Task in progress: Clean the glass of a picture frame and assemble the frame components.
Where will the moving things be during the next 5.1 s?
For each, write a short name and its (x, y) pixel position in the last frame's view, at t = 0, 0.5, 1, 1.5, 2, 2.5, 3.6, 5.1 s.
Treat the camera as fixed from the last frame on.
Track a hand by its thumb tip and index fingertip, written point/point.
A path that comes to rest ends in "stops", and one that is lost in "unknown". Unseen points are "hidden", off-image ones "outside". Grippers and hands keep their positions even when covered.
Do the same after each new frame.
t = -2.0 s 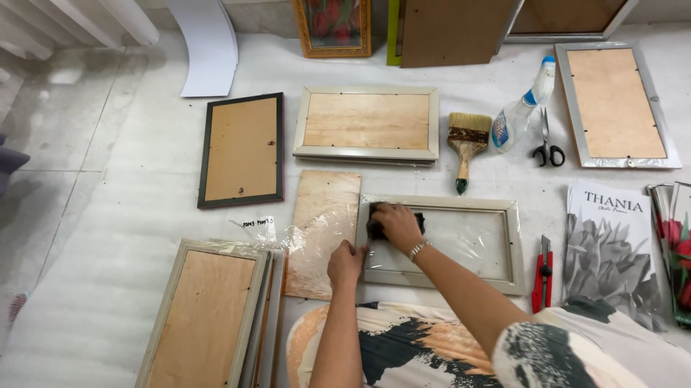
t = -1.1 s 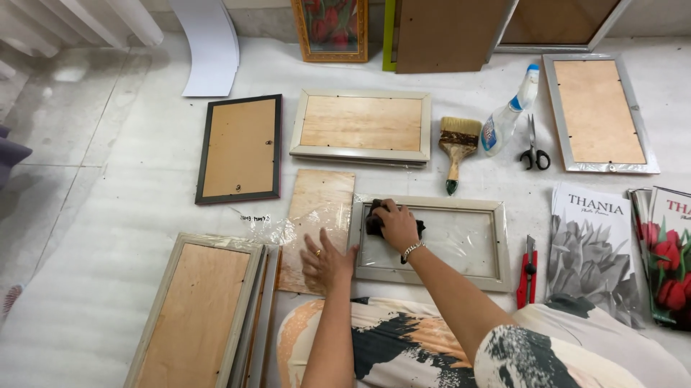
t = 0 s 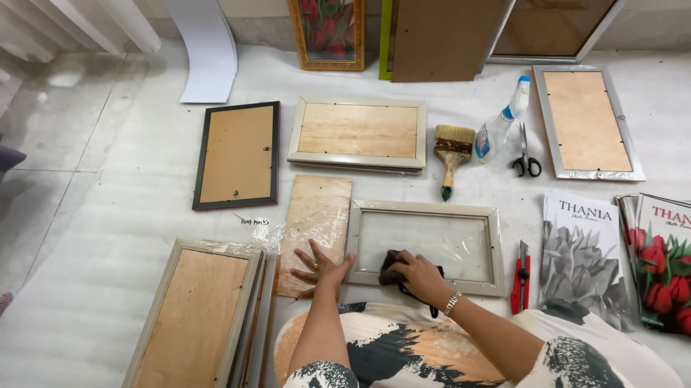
black cleaning cloth: (393, 272) (387, 233) (402, 239) (413, 278) (419, 235) (432, 232) (454, 274) (465, 268)
right hand: (408, 280)/(394, 272) (397, 239)/(386, 228) (413, 244)/(403, 233) (431, 284)/(416, 276) (430, 241)/(420, 228) (442, 238)/(434, 225) (467, 279)/(454, 267) (473, 274)/(478, 257)

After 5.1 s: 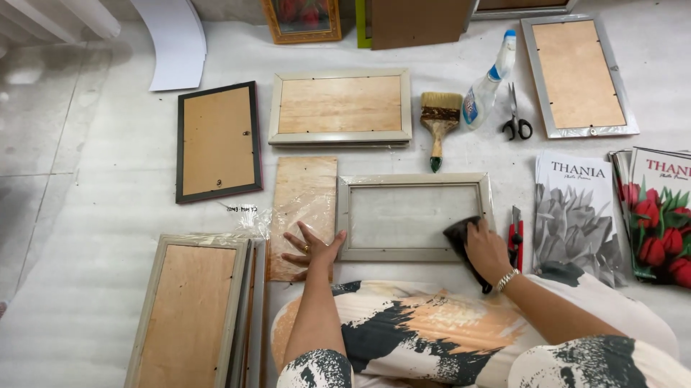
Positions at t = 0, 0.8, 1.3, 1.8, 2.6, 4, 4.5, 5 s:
black cleaning cloth: (460, 239) (462, 256) (454, 203) (453, 218) (430, 205) (397, 212) (378, 234) (373, 256)
right hand: (468, 245)/(472, 227) (475, 255)/(479, 247) (463, 197)/(463, 188) (462, 211)/(459, 201) (435, 191)/(429, 180) (397, 196)/(388, 183) (383, 227)/(369, 223) (376, 247)/(362, 244)

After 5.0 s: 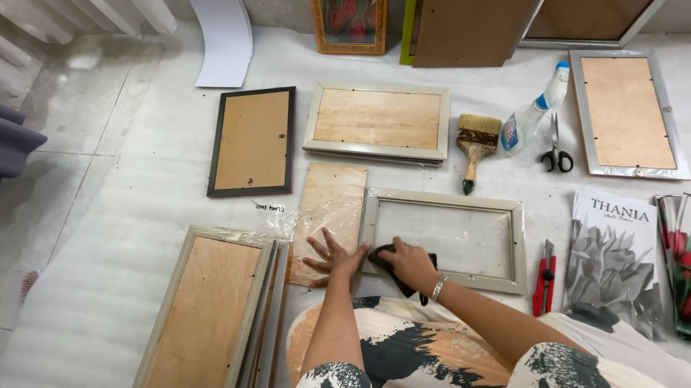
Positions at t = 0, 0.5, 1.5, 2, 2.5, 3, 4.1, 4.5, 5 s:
black cleaning cloth: (393, 269) (397, 227) (390, 254) (399, 224) (395, 256) (405, 269) (443, 230) (463, 285) (470, 247)
right hand: (397, 261)/(382, 256) (400, 213)/(387, 202) (394, 249)/(381, 240) (398, 207)/(392, 200) (400, 248)/(385, 244) (408, 264)/(395, 255) (444, 216)/(437, 202) (461, 277)/(445, 263) (467, 236)/(461, 221)

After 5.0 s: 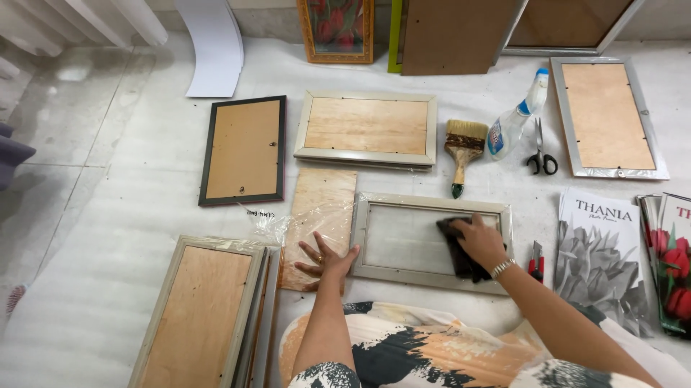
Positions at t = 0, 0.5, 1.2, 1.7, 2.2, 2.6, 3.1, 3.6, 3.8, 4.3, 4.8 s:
black cleaning cloth: (462, 251) (469, 244) (478, 269) (483, 294) (475, 240) (479, 270) (481, 265) (475, 251) (471, 236) (465, 272) (443, 269)
right hand: (459, 240)/(453, 226) (468, 237)/(457, 222) (482, 260)/(470, 245) (487, 286)/(476, 273) (482, 225)/(474, 212) (487, 264)/(476, 247) (486, 258)/(479, 241) (479, 241)/(472, 227) (478, 220)/(471, 207) (468, 262)/(459, 244) (448, 266)/(438, 250)

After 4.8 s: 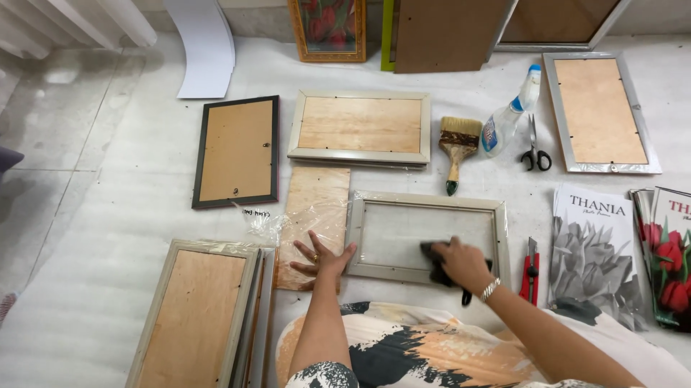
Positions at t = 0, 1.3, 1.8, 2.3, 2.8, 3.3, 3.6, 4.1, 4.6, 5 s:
black cleaning cloth: (441, 267) (402, 260) (399, 228) (388, 237) (388, 267) (381, 226) (385, 230) (380, 272) (383, 227) (399, 271)
right hand: (446, 264)/(435, 248) (403, 246)/(391, 243) (404, 213)/(396, 207) (393, 221)/(381, 213) (392, 252)/(375, 249) (389, 212)/(369, 200) (391, 217)/(370, 209) (381, 257)/(365, 249) (388, 210)/(375, 204) (402, 258)/(382, 255)

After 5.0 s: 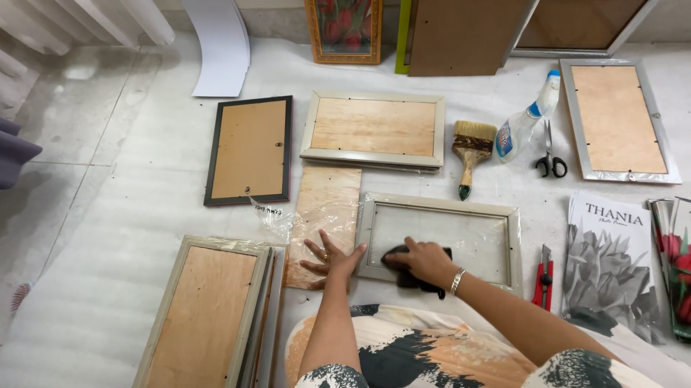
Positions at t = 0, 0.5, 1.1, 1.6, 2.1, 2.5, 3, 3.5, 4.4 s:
black cleaning cloth: (408, 274) (415, 267) (433, 254) (457, 241) (470, 252) (474, 279) (485, 244) (483, 276) (450, 239)
right hand: (411, 261)/(390, 258) (419, 259)/(397, 249) (440, 244)/(420, 230) (463, 224)/(451, 208) (477, 242)/(462, 226) (482, 273)/(467, 261) (490, 227)/(482, 217) (490, 265)/(478, 258) (454, 227)/(450, 213)

